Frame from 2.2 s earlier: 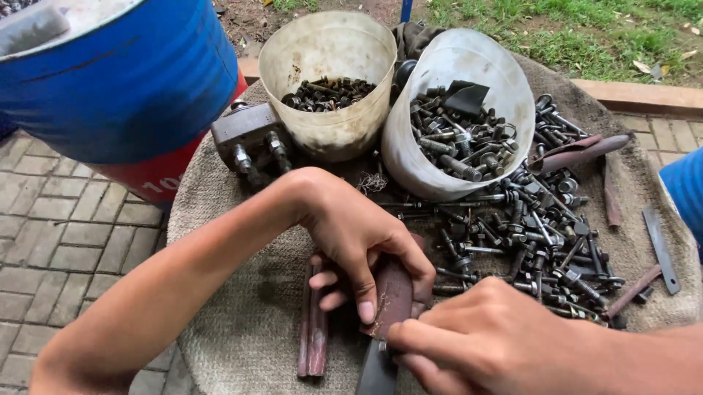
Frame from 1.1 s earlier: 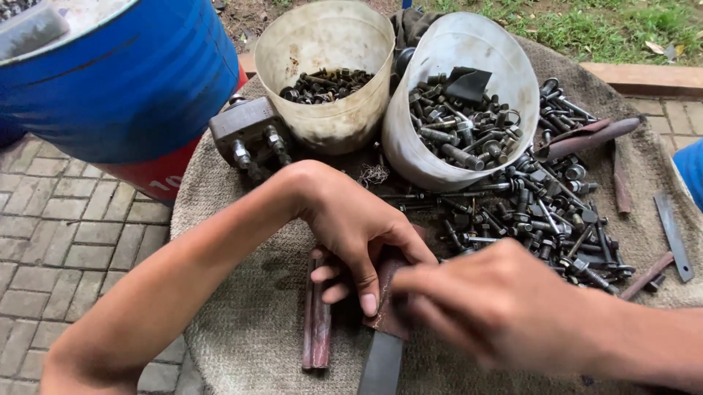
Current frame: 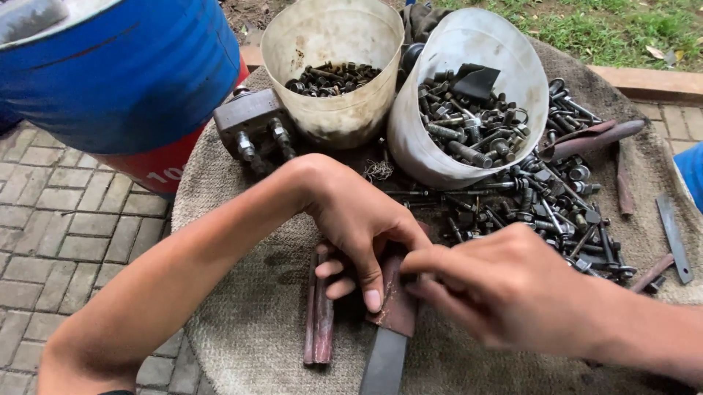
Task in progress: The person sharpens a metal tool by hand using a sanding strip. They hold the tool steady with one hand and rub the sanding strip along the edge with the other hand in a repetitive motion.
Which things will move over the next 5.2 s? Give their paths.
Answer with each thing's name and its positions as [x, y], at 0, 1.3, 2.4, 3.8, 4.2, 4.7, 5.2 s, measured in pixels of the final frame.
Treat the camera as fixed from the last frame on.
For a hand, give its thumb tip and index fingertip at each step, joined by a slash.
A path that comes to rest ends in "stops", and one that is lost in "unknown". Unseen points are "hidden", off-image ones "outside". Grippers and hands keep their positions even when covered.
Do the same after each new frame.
left hand: [379, 307]/[405, 295] [377, 309]/[406, 299] [377, 312]/[400, 303] [377, 310]/[423, 308] [374, 310]/[422, 307] [375, 310]/[409, 306] [378, 313]/[411, 308]
right hand: [415, 287]/[402, 272] [414, 298]/[409, 292] [423, 334]/[394, 331] [411, 307]/[411, 311] [404, 329]/[429, 320] [409, 310]/[410, 291] [420, 325]/[392, 283]

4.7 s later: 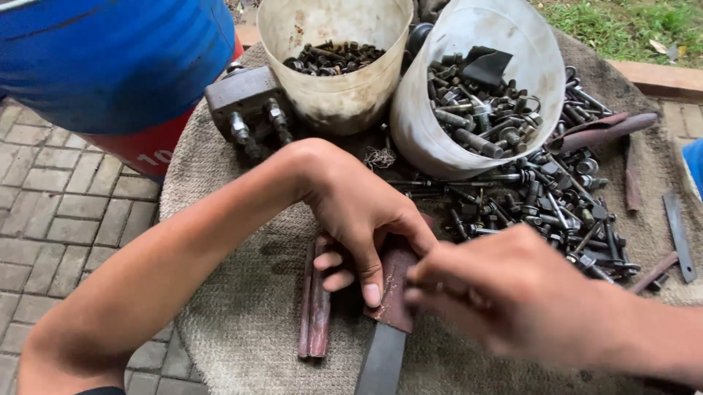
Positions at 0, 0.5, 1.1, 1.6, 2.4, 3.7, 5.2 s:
small dark metal bushing: hidden [407, 299] [431, 271] [443, 251] [461, 259] [424, 279] hidden
left hand: [375, 302]/[409, 297] [377, 306]/[411, 300] [377, 301]/[429, 299] [379, 302]/[420, 298] [378, 303]/[415, 294] [377, 304]/[408, 292] [375, 304]/[405, 293]
right hand: [410, 304]/[412, 284] [422, 320]/[394, 275] [449, 285]/[436, 277] [454, 261]/[455, 247] [461, 255]/[444, 244] [429, 297]/[414, 272] [440, 314]/[400, 294]

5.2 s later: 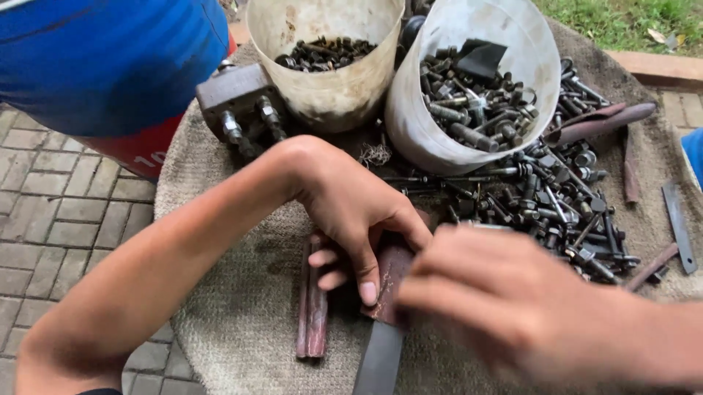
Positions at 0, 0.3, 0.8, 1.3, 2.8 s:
flat metal file wrapped in reddish sandpaper: [384, 319] [385, 320] [386, 318] [388, 319] [383, 301]
left hand: [373, 301]/[403, 290] [374, 302]/[412, 289] [373, 302]/[387, 278] [374, 302]/[406, 293] [381, 258]/[420, 247]
right hand: [436, 311]/[397, 292] [435, 336]/[385, 311] [440, 328]/[392, 307] [442, 320]/[400, 298] [486, 243]/[467, 223]

